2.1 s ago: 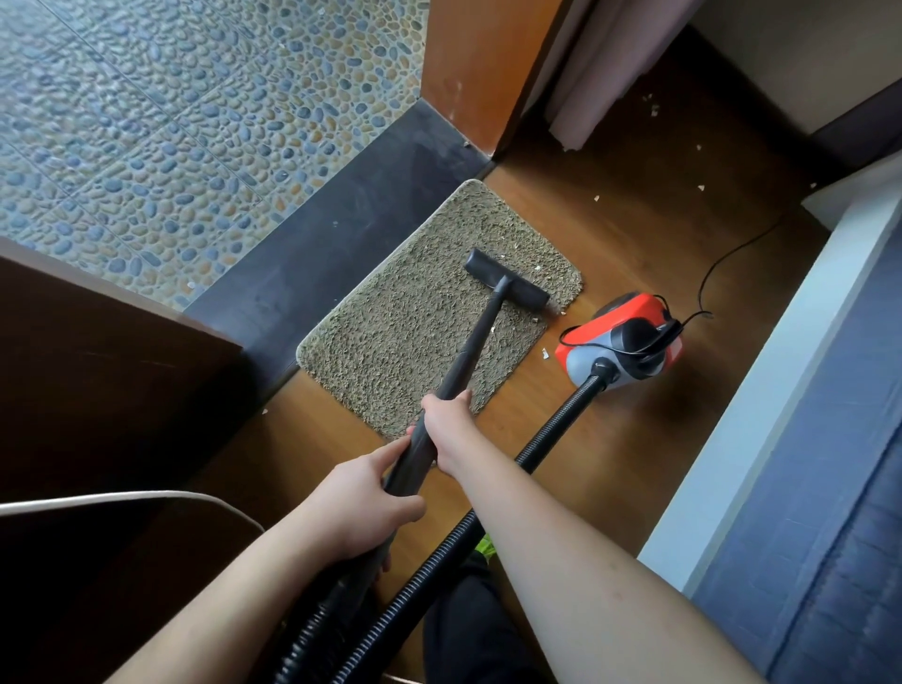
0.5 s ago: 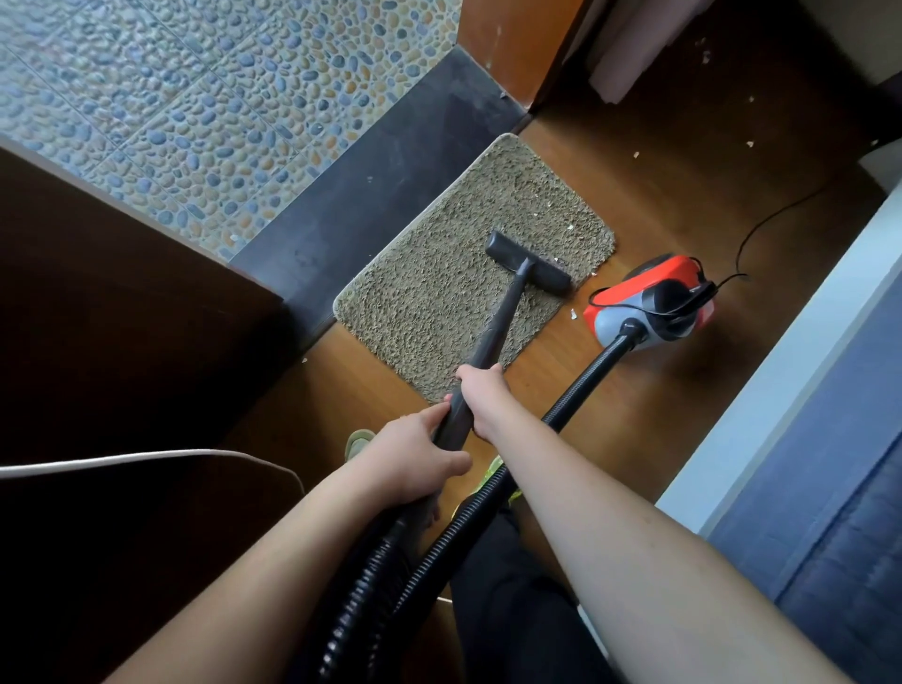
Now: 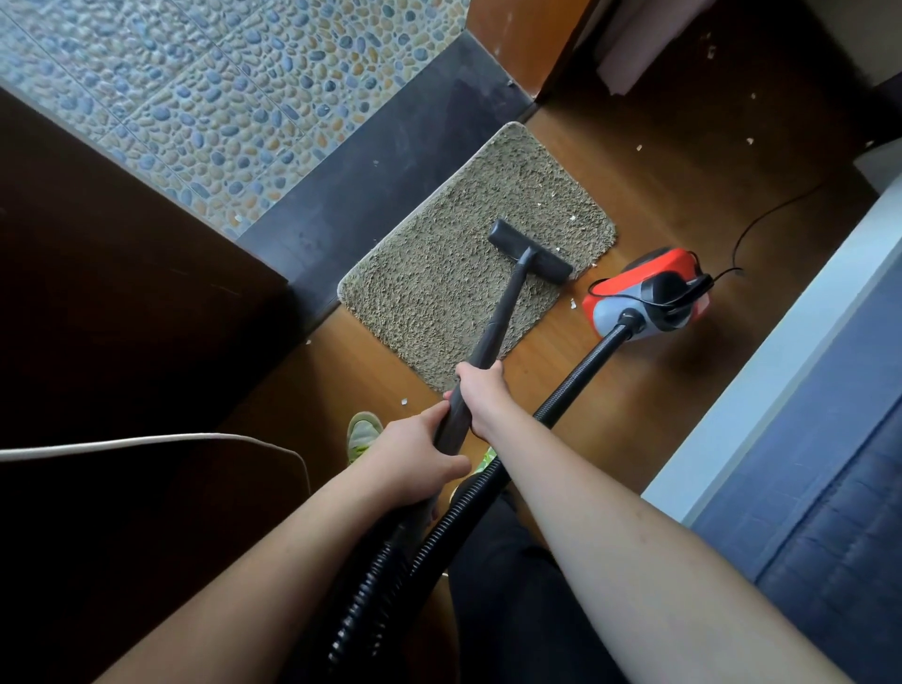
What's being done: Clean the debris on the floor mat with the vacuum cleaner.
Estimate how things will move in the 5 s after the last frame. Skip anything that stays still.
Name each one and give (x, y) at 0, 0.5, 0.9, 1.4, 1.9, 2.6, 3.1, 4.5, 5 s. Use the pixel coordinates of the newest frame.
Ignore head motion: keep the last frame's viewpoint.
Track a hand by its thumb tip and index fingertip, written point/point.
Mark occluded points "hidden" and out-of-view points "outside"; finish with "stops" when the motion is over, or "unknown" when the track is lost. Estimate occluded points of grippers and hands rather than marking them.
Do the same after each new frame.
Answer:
black vacuum wand with floor nozzle: (486, 347) (478, 353) (463, 363) (482, 346) (503, 330) (468, 355) (511, 319) (512, 331) (535, 313)
left hand: (464, 458)/(458, 388) (443, 461)/(434, 390) (431, 471)/(422, 397) (451, 449)/(444, 381) (476, 426)/(471, 363) (430, 467)/(429, 398) (481, 413)/(478, 358) (490, 436)/(481, 375) (517, 412)/(511, 354)
right hand: (460, 368)/(485, 361) (450, 375)/(476, 367) (435, 387)/(468, 376) (452, 367)/(481, 360) (474, 350)/(499, 345) (430, 376)/(464, 367) (483, 338)/(511, 334) (481, 348)/(509, 341) (504, 333)/(530, 326)

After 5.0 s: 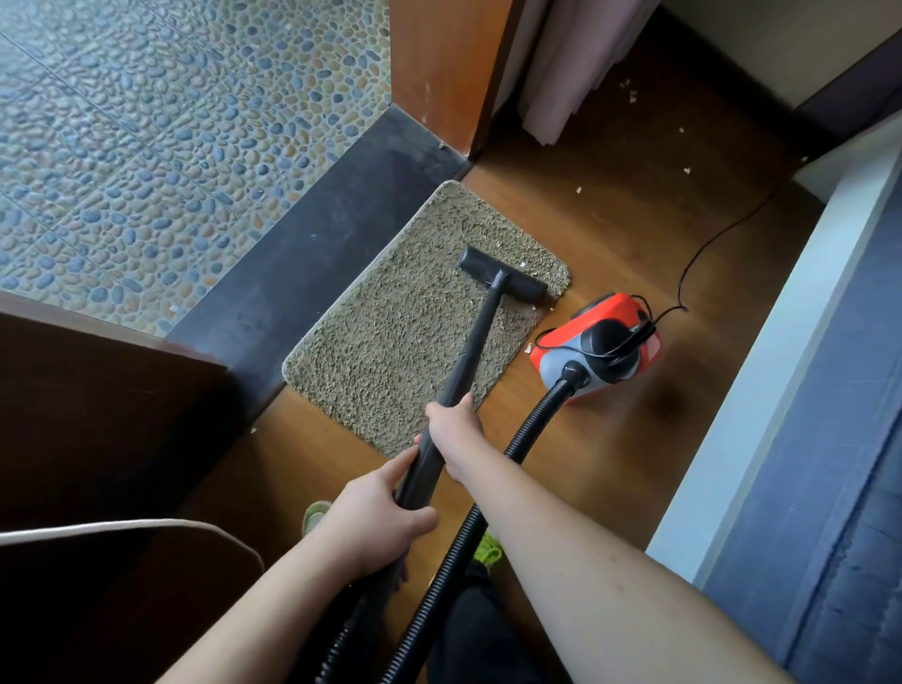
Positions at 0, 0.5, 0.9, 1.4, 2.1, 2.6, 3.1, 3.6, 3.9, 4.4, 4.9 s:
black vacuum wand with floor nozzle: (458, 382) (484, 337) (491, 324) (460, 367) (461, 360) (481, 337) (479, 339) (452, 359) (432, 370) (452, 327) (470, 312)
left hand: (431, 513)/(428, 437) (464, 446)/(457, 379) (477, 426)/(469, 362) (434, 489)/(432, 415) (435, 485)/(439, 409) (462, 445)/(457, 377) (460, 447)/(451, 380) (426, 481)/(423, 409) (406, 496)/(407, 422) (431, 435)/(424, 370) (456, 411)/(446, 353)
right hand: (432, 406)/(466, 392) (454, 362)/(475, 358) (455, 349)/(477, 346) (430, 391)/(460, 379) (433, 384)/(463, 374) (455, 362)/(476, 357) (450, 361)/(475, 356) (424, 382)/(455, 371) (409, 395)/(443, 379) (428, 353)/(450, 346) (440, 337)/(467, 333)

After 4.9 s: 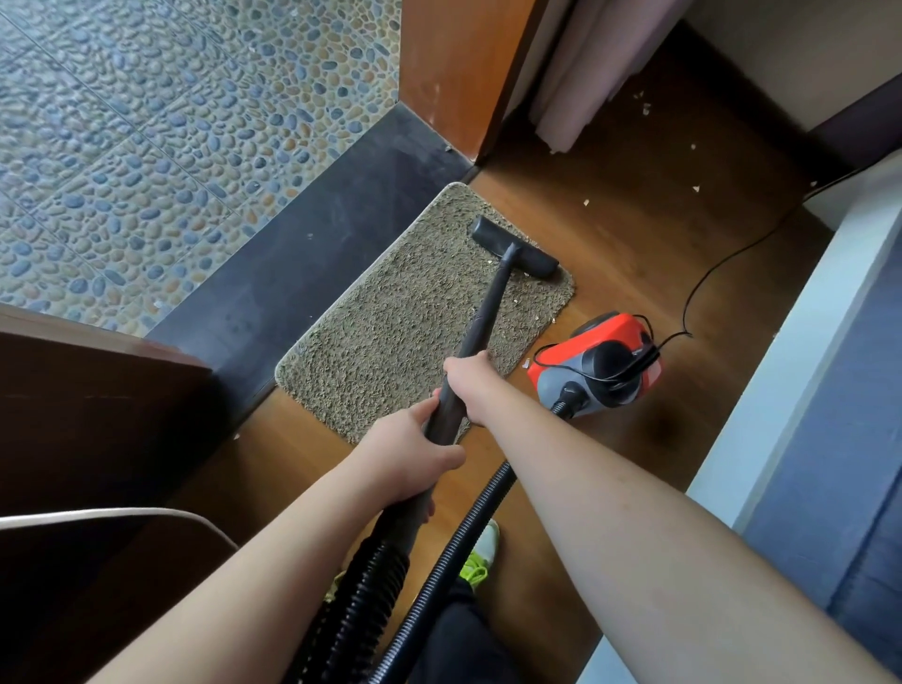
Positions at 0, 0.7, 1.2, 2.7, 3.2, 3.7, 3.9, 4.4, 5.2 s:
black vacuum wand with floor nozzle: (474, 340) (428, 418) (435, 437) (437, 447) (458, 411) (453, 423) (446, 428) (462, 415) (516, 370)
left hand: (455, 454)/(446, 385) (390, 574)/(391, 480) (389, 596)/(395, 497) (393, 601)/(397, 503) (423, 541)/(420, 458) (417, 547)/(414, 476) (407, 553)/(406, 485) (434, 537)/(428, 465) (535, 472)/(522, 452)
right hand: (440, 362)/(467, 356) (398, 437)/(442, 418) (407, 457)/(446, 438) (413, 464)/(450, 446) (431, 429)/(467, 413) (426, 450)/(466, 436) (424, 452)/(458, 441) (423, 440)/(454, 430) (484, 396)/(490, 395)

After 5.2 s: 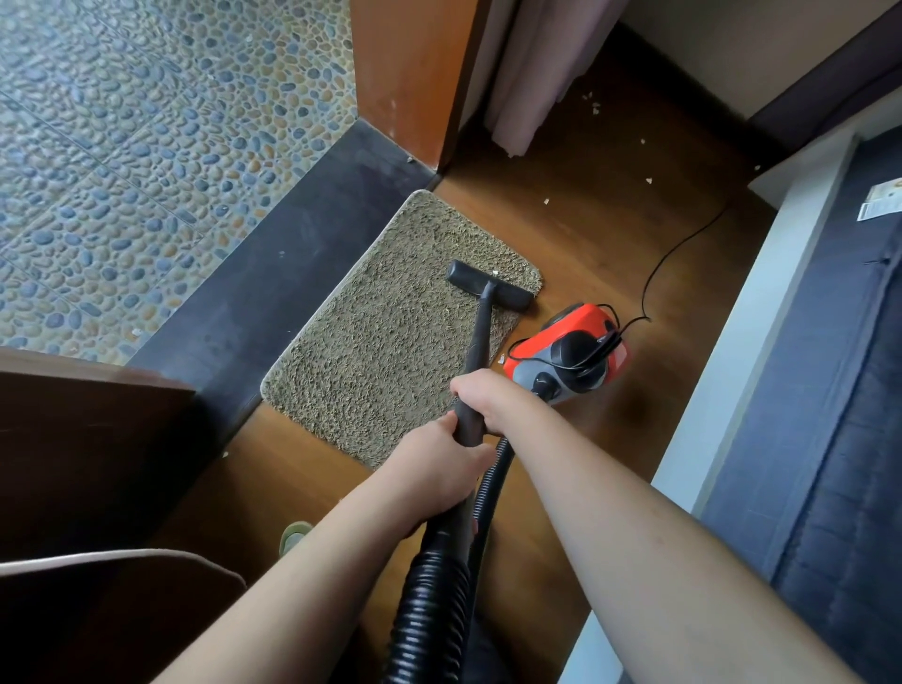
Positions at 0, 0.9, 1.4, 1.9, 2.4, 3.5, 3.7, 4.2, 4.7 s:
black vacuum wand with floor nozzle: (475, 364) (443, 411) (468, 367) (493, 318) (483, 341) (435, 400) (436, 389) (460, 350) (465, 344)
left hand: (489, 452)/(480, 437) (443, 529)/(442, 495) (473, 472)/(470, 450) (511, 392)/(498, 393) (497, 424)/(483, 425) (411, 520)/(408, 462) (416, 513)/(409, 444) (453, 446)/(446, 416) (460, 439)/(454, 410)
right hand: (451, 391)/(458, 390) (419, 434)/(432, 432) (449, 399)/(460, 392) (474, 346)/(477, 356) (458, 368)/(459, 374) (407, 422)/(434, 416) (410, 415)/(434, 405) (432, 377)/(448, 376) (436, 371)/(455, 372)

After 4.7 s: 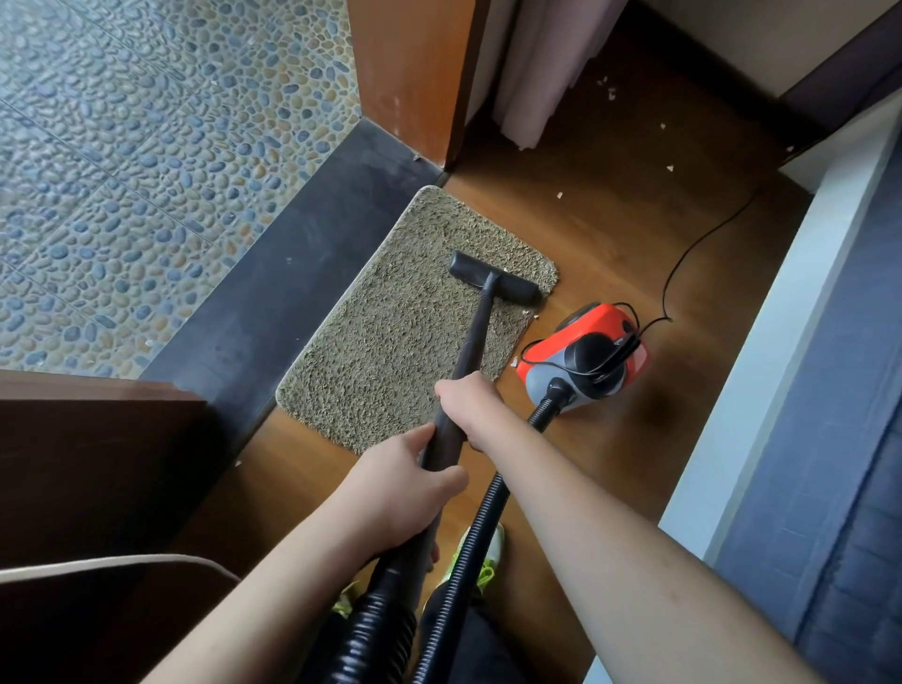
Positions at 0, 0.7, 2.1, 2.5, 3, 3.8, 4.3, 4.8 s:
black vacuum wand with floor nozzle: (467, 362) (480, 345) (456, 410) (456, 414) (435, 402) (456, 411) (431, 401) (468, 424)
left hand: (457, 474)/(452, 442) (469, 447)/(464, 420) (429, 537)/(418, 459) (433, 533)/(434, 466) (414, 527)/(409, 458) (442, 532)/(439, 466) (427, 530)/(404, 448) (455, 544)/(449, 469)
right hand: (439, 388)/(461, 386) (447, 369)/(456, 370) (436, 431)/(465, 419) (434, 432)/(463, 422) (409, 426)/(438, 418) (434, 433)/(457, 425) (411, 422)/(435, 414) (444, 445)/(472, 435)

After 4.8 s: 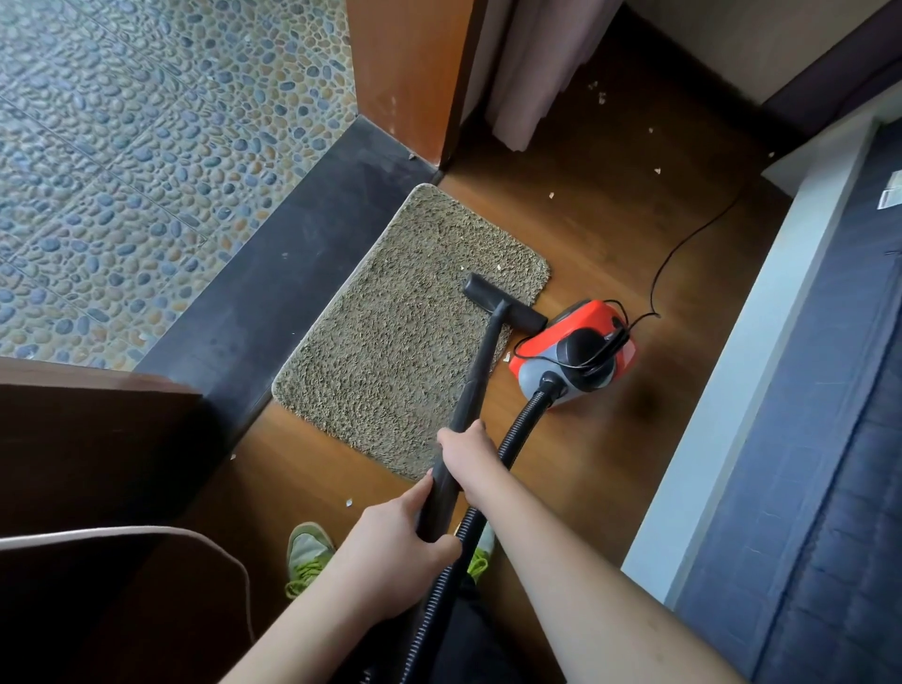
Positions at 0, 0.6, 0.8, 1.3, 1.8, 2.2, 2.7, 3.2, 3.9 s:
black vacuum wand with floor nozzle: (467, 409) (481, 401) (479, 408) (479, 365) (485, 342) (495, 329) (490, 334) (464, 385) (488, 324)
left hand: (456, 517)/(449, 449) (478, 505)/(455, 436) (478, 522)/(468, 449) (477, 471)/(472, 428) (490, 439)/(479, 411) (495, 429)/(485, 387) (493, 430)/(481, 401) (458, 501)/(447, 429) (483, 414)/(474, 387)
right hand: (442, 430)/(469, 422) (458, 422)/(477, 417) (458, 427)/(480, 421) (454, 385)/(477, 378) (462, 365)/(478, 364) (470, 353)/(490, 350) (465, 360)/(481, 360) (439, 408)/(467, 397) (460, 347)/(480, 346)

